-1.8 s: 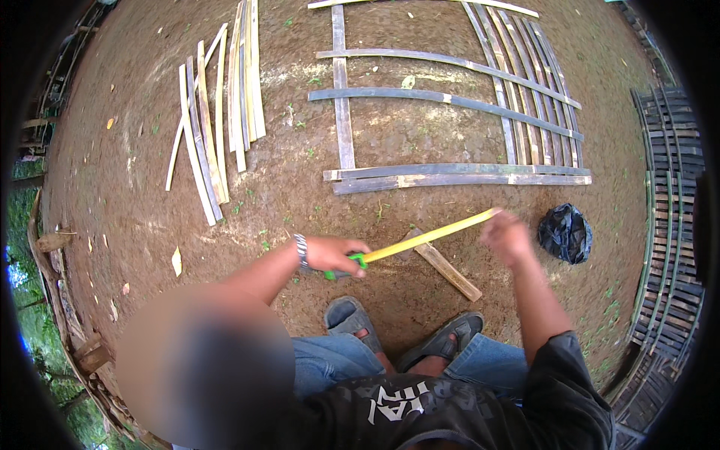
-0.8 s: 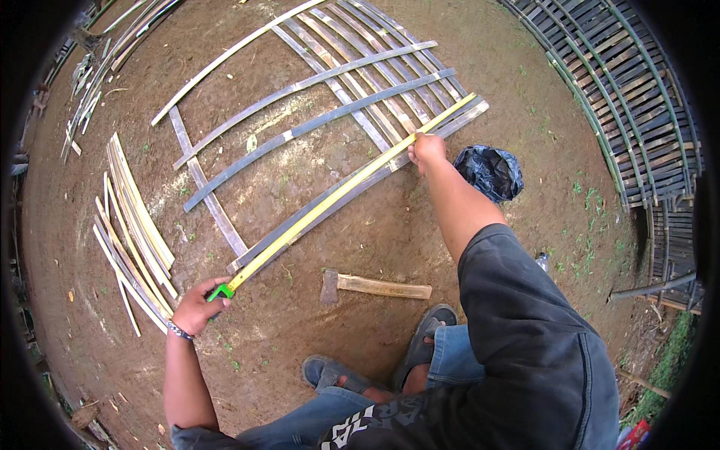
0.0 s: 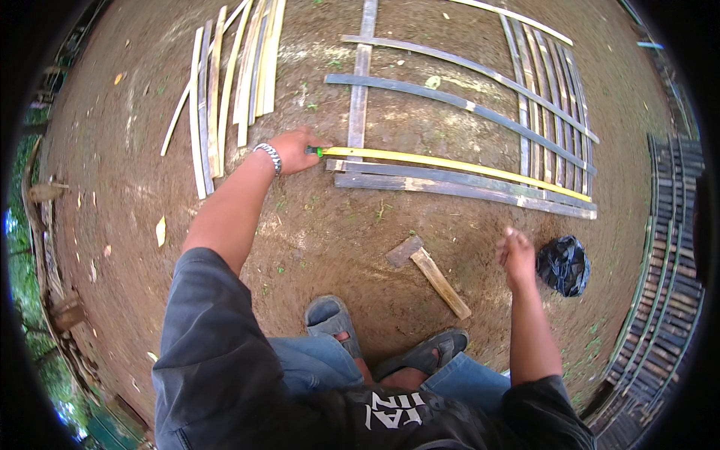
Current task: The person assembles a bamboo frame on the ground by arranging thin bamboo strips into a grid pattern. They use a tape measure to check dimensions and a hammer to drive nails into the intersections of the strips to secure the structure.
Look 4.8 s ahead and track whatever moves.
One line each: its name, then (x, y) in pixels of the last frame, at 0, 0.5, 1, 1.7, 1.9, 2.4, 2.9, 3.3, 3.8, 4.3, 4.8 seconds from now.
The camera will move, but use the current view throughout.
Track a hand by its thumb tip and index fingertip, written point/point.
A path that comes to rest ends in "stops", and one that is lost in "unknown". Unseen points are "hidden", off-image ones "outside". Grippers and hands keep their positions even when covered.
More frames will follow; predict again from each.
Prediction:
green tape measure with yellow blade: (314, 151) (322, 154) (323, 154) (327, 148) (349, 166) (416, 269) (489, 295) (500, 298) stops
left hand: (315, 158)/(327, 145) (321, 162)/(333, 152) (323, 162)/(334, 154) (329, 158)/(338, 148) (353, 178)/(362, 144) (418, 275)/(411, 251) (426, 307)/(426, 289) (410, 307)/(410, 292) (401, 316)/(400, 302) (345, 169)/(344, 159) (392, 241)/(398, 230)
right hand: (509, 228)/(503, 232) (478, 259)/(475, 261) (468, 260)/(467, 261) (380, 231)/(389, 214) (438, 235)/(438, 230) (484, 265)/(477, 264) (473, 300)/(500, 282) (571, 272)/(575, 270) (561, 271)/(566, 264) (592, 263)/(593, 267) (406, 241)/(402, 237)

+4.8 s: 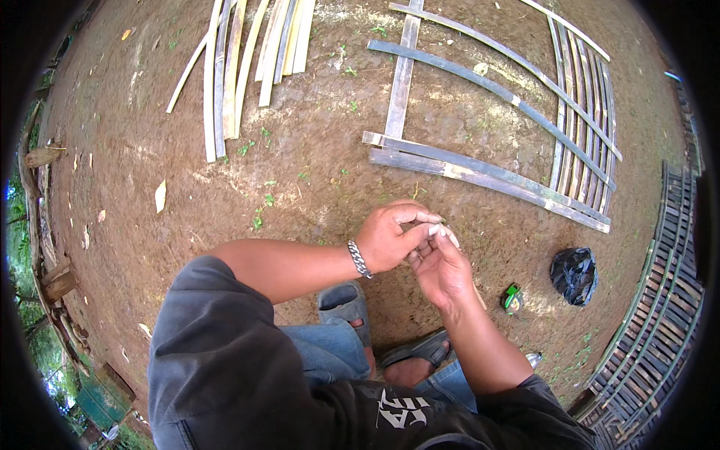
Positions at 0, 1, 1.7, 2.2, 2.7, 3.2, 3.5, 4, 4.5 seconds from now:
hatchet with wooden handle: (477, 295) (477, 295) (452, 256) (451, 260) (399, 175) (390, 166) (392, 163) (396, 151) (393, 151)
small metal nail: (440, 223) hidden hidden hidden (393, 143) stops
left hand: (427, 231)/(434, 220) (389, 146)/(389, 143) stops
right hand: (440, 232)/(435, 226) (442, 277)/(441, 271) (460, 286)/(470, 268) (460, 302)/(469, 283) (429, 231)/(438, 206) (436, 222)/(443, 195) stops

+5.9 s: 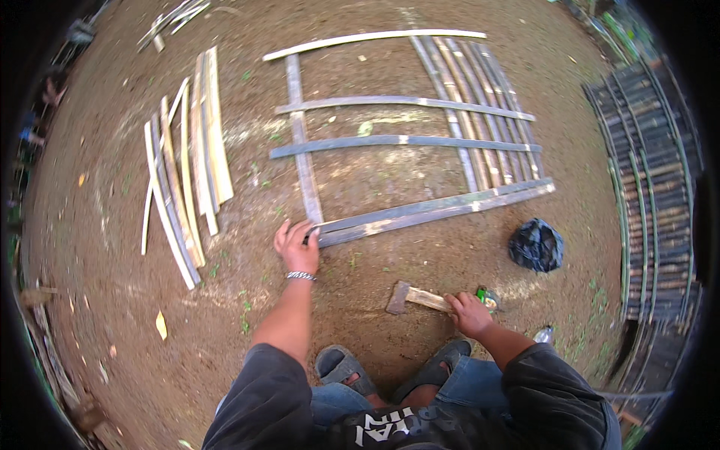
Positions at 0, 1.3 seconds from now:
hatchet with wooden handle: (425, 299) (650, 321)
right hand: (453, 317)/(446, 296) (472, 299)/(490, 287)

